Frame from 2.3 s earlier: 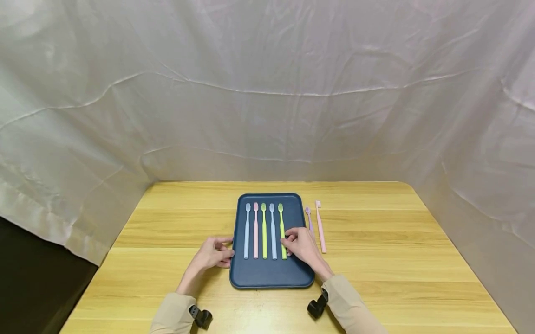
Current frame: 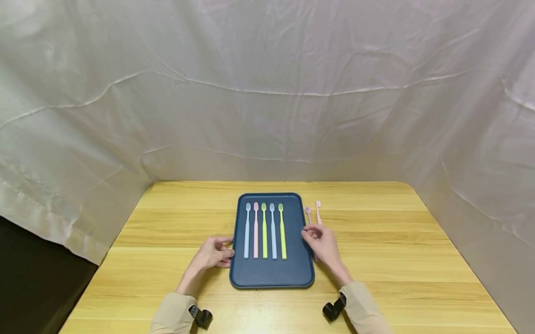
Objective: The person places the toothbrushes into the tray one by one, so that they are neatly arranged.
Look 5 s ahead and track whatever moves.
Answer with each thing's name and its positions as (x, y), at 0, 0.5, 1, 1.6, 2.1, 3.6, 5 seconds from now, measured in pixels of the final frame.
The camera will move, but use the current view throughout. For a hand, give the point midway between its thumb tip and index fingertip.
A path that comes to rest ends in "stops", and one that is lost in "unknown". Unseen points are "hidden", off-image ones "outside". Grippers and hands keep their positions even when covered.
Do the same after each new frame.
pink toothbrush: (320, 223) (320, 223) (320, 223) (320, 223) (320, 223) (324, 233) (332, 229)
right hand: (304, 231) (330, 229) (330, 230) (330, 229) (328, 228) (327, 235) (332, 232)

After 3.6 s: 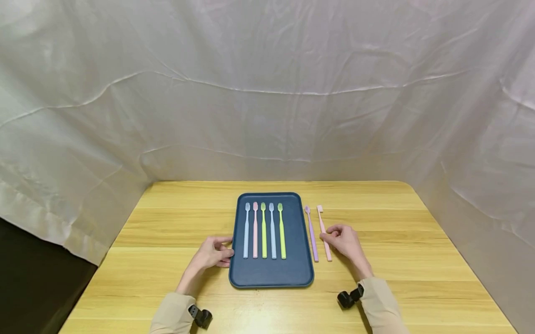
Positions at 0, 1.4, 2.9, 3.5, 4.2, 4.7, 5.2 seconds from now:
pink toothbrush: (324, 233) (331, 228) (308, 225) (300, 227) (295, 227) stops
right hand: (326, 234) (332, 231) (308, 233) (299, 235) (295, 234) stops

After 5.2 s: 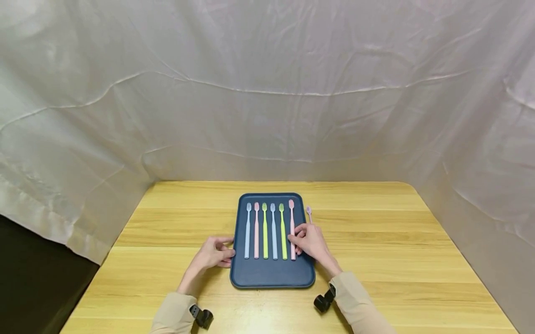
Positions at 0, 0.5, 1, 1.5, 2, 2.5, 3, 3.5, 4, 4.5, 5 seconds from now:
right hand: (293, 236) (293, 236) (293, 235) (293, 236) (294, 236) (294, 237) (294, 237) (294, 236) (294, 235) (303, 232) (321, 231)

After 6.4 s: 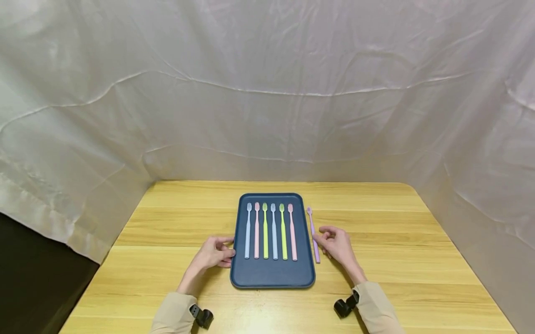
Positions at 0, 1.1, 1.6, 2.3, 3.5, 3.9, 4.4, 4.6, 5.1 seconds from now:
purple toothbrush: (314, 235) (326, 239) (326, 239) (326, 238) (326, 231) (325, 229) (316, 228) (313, 228) (306, 228)
right hand: (317, 234) (327, 237) (326, 240) (328, 240) (326, 233) (325, 232) (317, 233) (313, 232) (305, 231)

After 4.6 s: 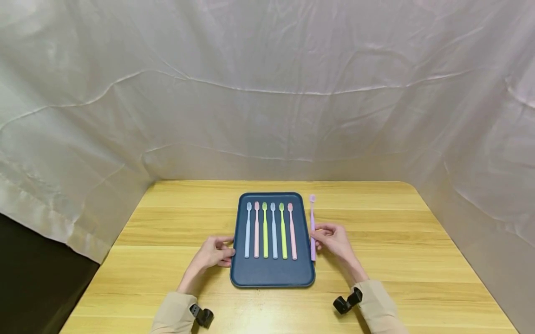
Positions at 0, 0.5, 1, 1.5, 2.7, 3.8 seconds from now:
purple toothbrush: (313, 227) (306, 227) (302, 228) (302, 229) (302, 232) hidden
right hand: (313, 232) (305, 230) (302, 231) stops

